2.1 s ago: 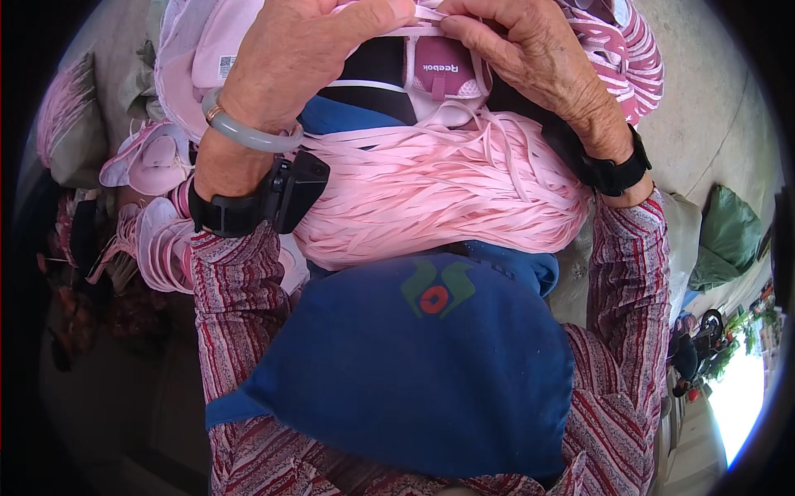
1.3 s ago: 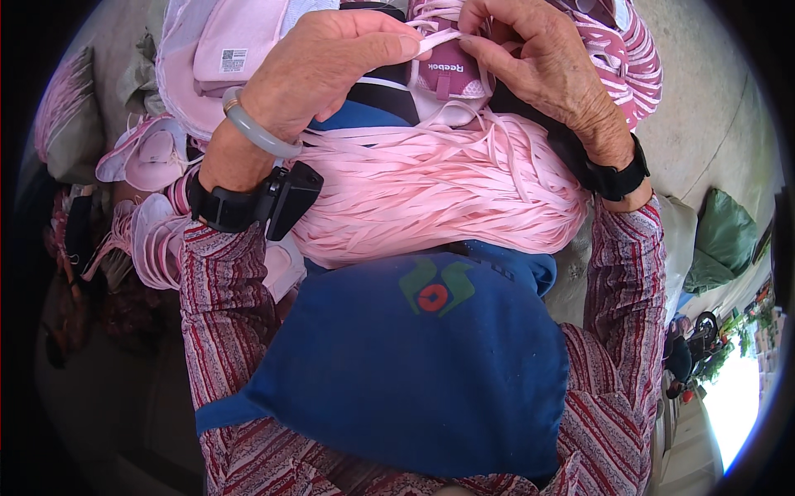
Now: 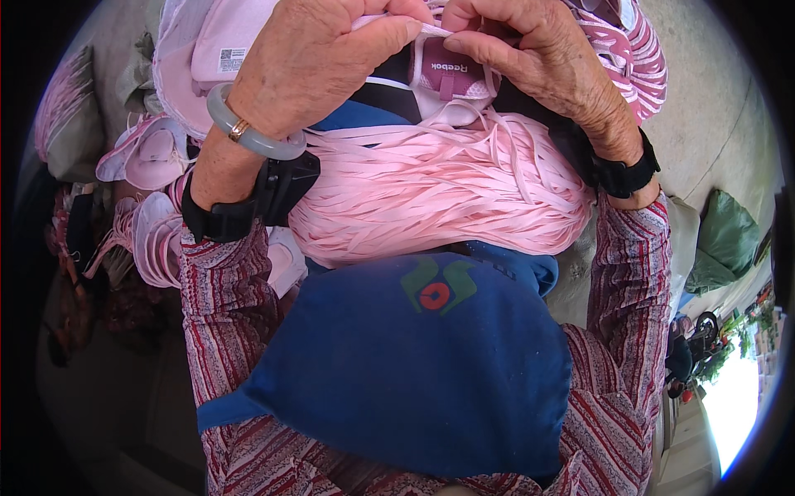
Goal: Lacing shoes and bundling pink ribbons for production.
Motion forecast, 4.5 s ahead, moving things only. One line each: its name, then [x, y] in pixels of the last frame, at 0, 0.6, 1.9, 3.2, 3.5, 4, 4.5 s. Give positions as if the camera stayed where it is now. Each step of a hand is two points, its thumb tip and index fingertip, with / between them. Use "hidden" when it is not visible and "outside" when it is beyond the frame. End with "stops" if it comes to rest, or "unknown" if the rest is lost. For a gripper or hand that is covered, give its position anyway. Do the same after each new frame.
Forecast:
pink Reebok shoe upper: [452, 60] [445, 63] [493, 29] [485, 30] [485, 30] [485, 30] [489, 26]
pink shoelace: [435, 29] [427, 36] [467, 9] [497, 14] [479, 12] [488, 8] [489, 4]
left hand: [425, 27]/[427, 32] [396, 27]/[395, 37] [95, 153]/[93, 138] [424, 37]/[413, 40] [418, 30]/[407, 25] [447, 15]/[449, 5] [448, 17]/[444, 12]
right hand: [474, 54]/[481, 37] [468, 48]/[466, 37] [513, 4]/outside [647, 47]/[622, 40] [562, 85]/[566, 82] [565, 71]/[563, 60] [522, 50]/[525, 46]

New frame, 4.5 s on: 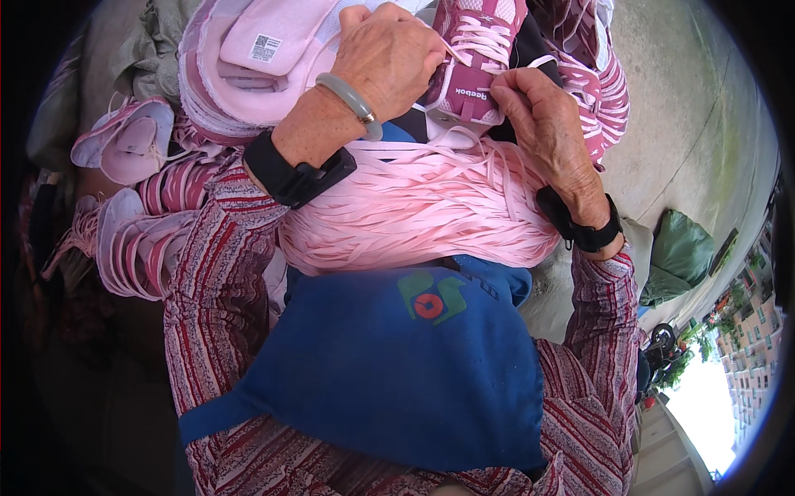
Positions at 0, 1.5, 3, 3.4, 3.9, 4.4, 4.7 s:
pink Reebok shoe upper: [476, 64] [457, 70] [480, 64] [468, 49] [490, 69] stops
pink shoelace: [479, 45] [463, 49] [486, 39] [477, 36] [496, 53] [531, 68] [507, 50]
left hand: [440, 52]/[435, 46] [417, 73]/[417, 49] [470, 55]/[477, 54] [458, 105]/[446, 92] [506, 234]/[499, 222] [456, 117]/[457, 123] [492, 101]/[476, 107]
right hand: [502, 90]/[505, 86] [500, 73]/[501, 65] [508, 88]/[514, 68] [494, 74]/[498, 68] [507, 124]/[512, 116] [484, 257]/[478, 260] [411, 263]/[411, 250]

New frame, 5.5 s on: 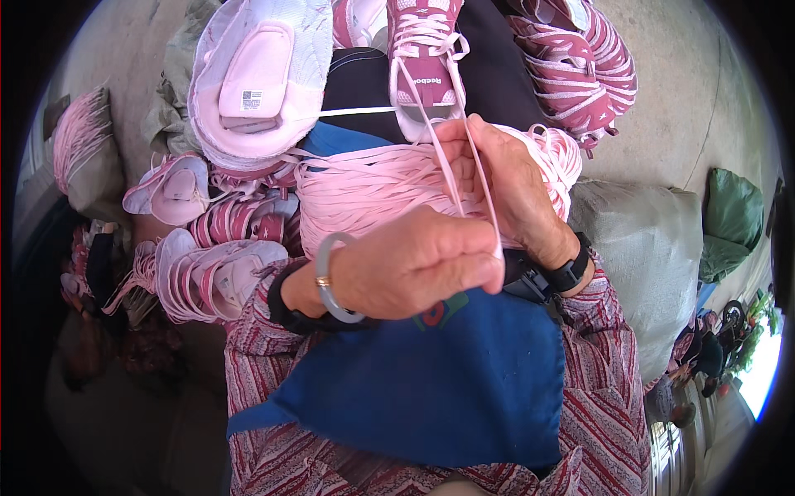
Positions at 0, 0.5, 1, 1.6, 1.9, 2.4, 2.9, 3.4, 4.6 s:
pink shoelace: [425, 42] [420, 50] [422, 47] [411, 48] [403, 51] [418, 51] [409, 43] [421, 43] [429, 42]
left hand: [495, 256]/[487, 275] [429, 285]/[417, 297] [424, 116]/[421, 115] [449, 180]/[450, 221] [158, 111]/[172, 122] [67, 170]/[69, 150] [360, 94]/[368, 77] [373, 82]/[377, 83] [391, 60]/[383, 70]
right hand: [475, 115]/[442, 131] [420, 192]/[416, 189] [394, 213]/[387, 205] [438, 96]/[411, 109] [498, 27]/[474, 41] [513, 20]/[511, 26] [422, 85]/[418, 63] [459, 83]/[457, 74] [486, 65]/[487, 61]

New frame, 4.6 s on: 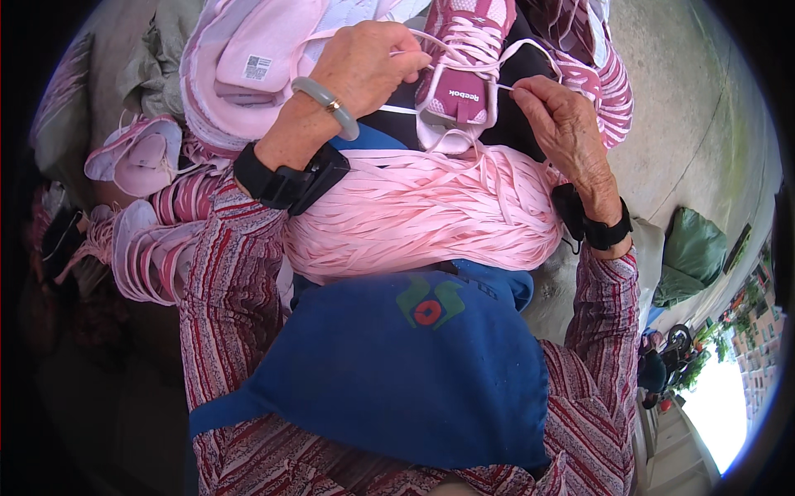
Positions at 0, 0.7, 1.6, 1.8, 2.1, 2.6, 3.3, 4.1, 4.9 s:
pink shoelace: [470, 50] [459, 48] [466, 40] [463, 39] [467, 34] [485, 64] [481, 67] [477, 63] [460, 58]
left hand: [425, 57]/[410, 64] [418, 64]/[408, 57] [437, 62]/[442, 53] [443, 67]/[439, 55] [445, 71]/[438, 69] [447, 188]/[452, 170] [500, 242]/[493, 267] outside [389, 70]/[389, 65]
right hand: [521, 89]/[520, 84] [489, 90]/[490, 81] [495, 99]/[497, 74] [488, 94]/[482, 65] [483, 91]/[477, 73] [386, 220]/[379, 201] [519, 132]/[468, 148] [545, 120]/[529, 117] [518, 108]/[515, 94]

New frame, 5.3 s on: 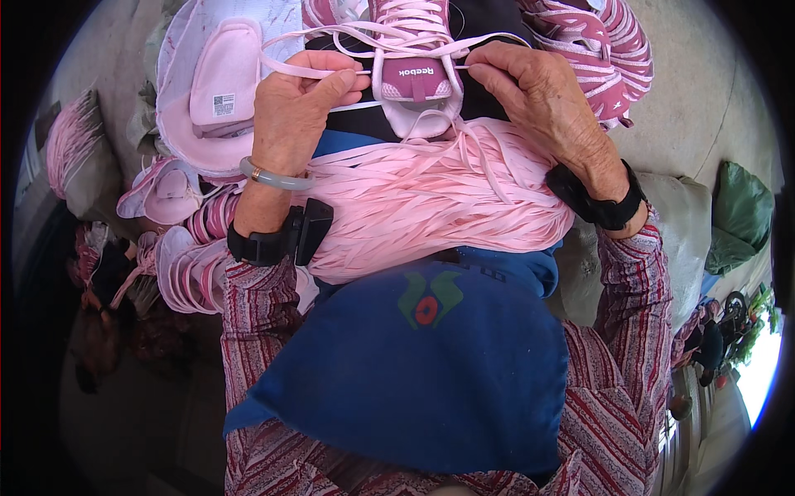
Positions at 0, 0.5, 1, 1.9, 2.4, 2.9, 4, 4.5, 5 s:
pink Reebok shoe upper: [414, 55] [414, 55] [414, 55] [406, 49] [410, 35] [413, 33] [398, 11] [418, 25] [415, 27]
pink shoelace: [412, 37] [408, 36] [399, 38] [421, 32] [425, 28] [430, 25] [420, 13] [432, 21] [424, 17]
stack of nested pink shoe uppers: [224, 87] [224, 87] [224, 87] [224, 87] [224, 87] [224, 87] [224, 87] [224, 87] [248, 77]
left hand: [352, 69]/[354, 60] [350, 62]/[344, 54] [348, 64]/[343, 57] [378, 61]/[372, 59] [389, 53]/[383, 50] [397, 50]/[387, 46] [394, 45]/[386, 39] [396, 41]/[386, 25] [197, 111]/[168, 96]
right hand: [479, 72]/[476, 62] [476, 68]/[476, 63] [459, 69]/[461, 66] [462, 93]/[492, 71] [485, 71]/[494, 55] [483, 78]/[473, 62] [429, 65]/[427, 59] outside [450, 44]/[466, 11]

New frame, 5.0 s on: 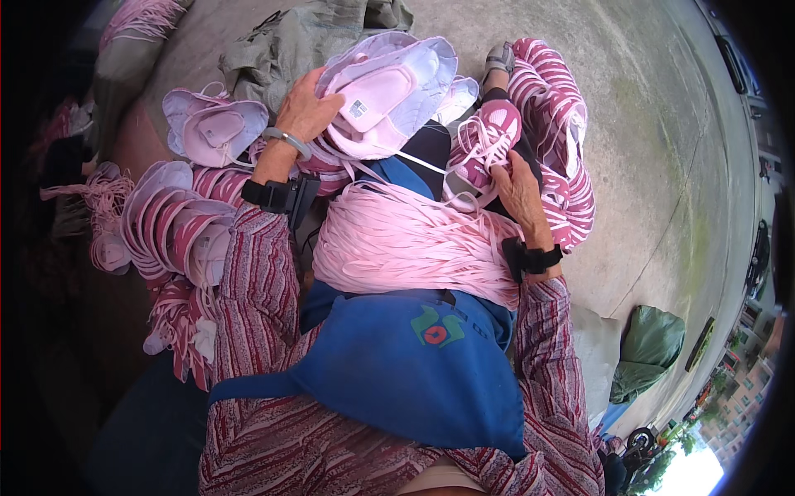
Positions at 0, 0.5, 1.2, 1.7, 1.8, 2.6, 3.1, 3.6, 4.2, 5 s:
pink Reebok shoe upper: [487, 146] [484, 114] [416, 39] hidden hidden hidden hidden hidden hidden hidden
pink shoelace: [487, 144] [484, 111] [410, 22] hidden hidden hidden hidden hidden hidden hidden
stack of nested pink shoe uppers: [375, 104] [343, 94] [334, 83] [322, 84] [334, 88] [344, 90] [344, 98] [340, 88] [348, 93] [293, 213]
left hand: [338, 91]/[321, 61] [285, 80]/[289, 66] [316, 83]/[302, 68] [308, 99]/[293, 71] [338, 93]/[313, 60] [322, 31]/[313, 31] [323, 36]/[315, 41] [332, 36]/[319, 31] [332, 57]/[307, 45] [277, 261]/[265, 244]
right hand: [495, 165]/[508, 152] [520, 147]/[524, 113] [407, 52]/[432, 28] [274, 75]/[286, 63] [286, 70]/[296, 64] [716, 250]/[753, 169] [460, 60]/[429, 55] [332, 127]/[364, 137] [329, 153]/[335, 161] [351, 66]/[383, 66]

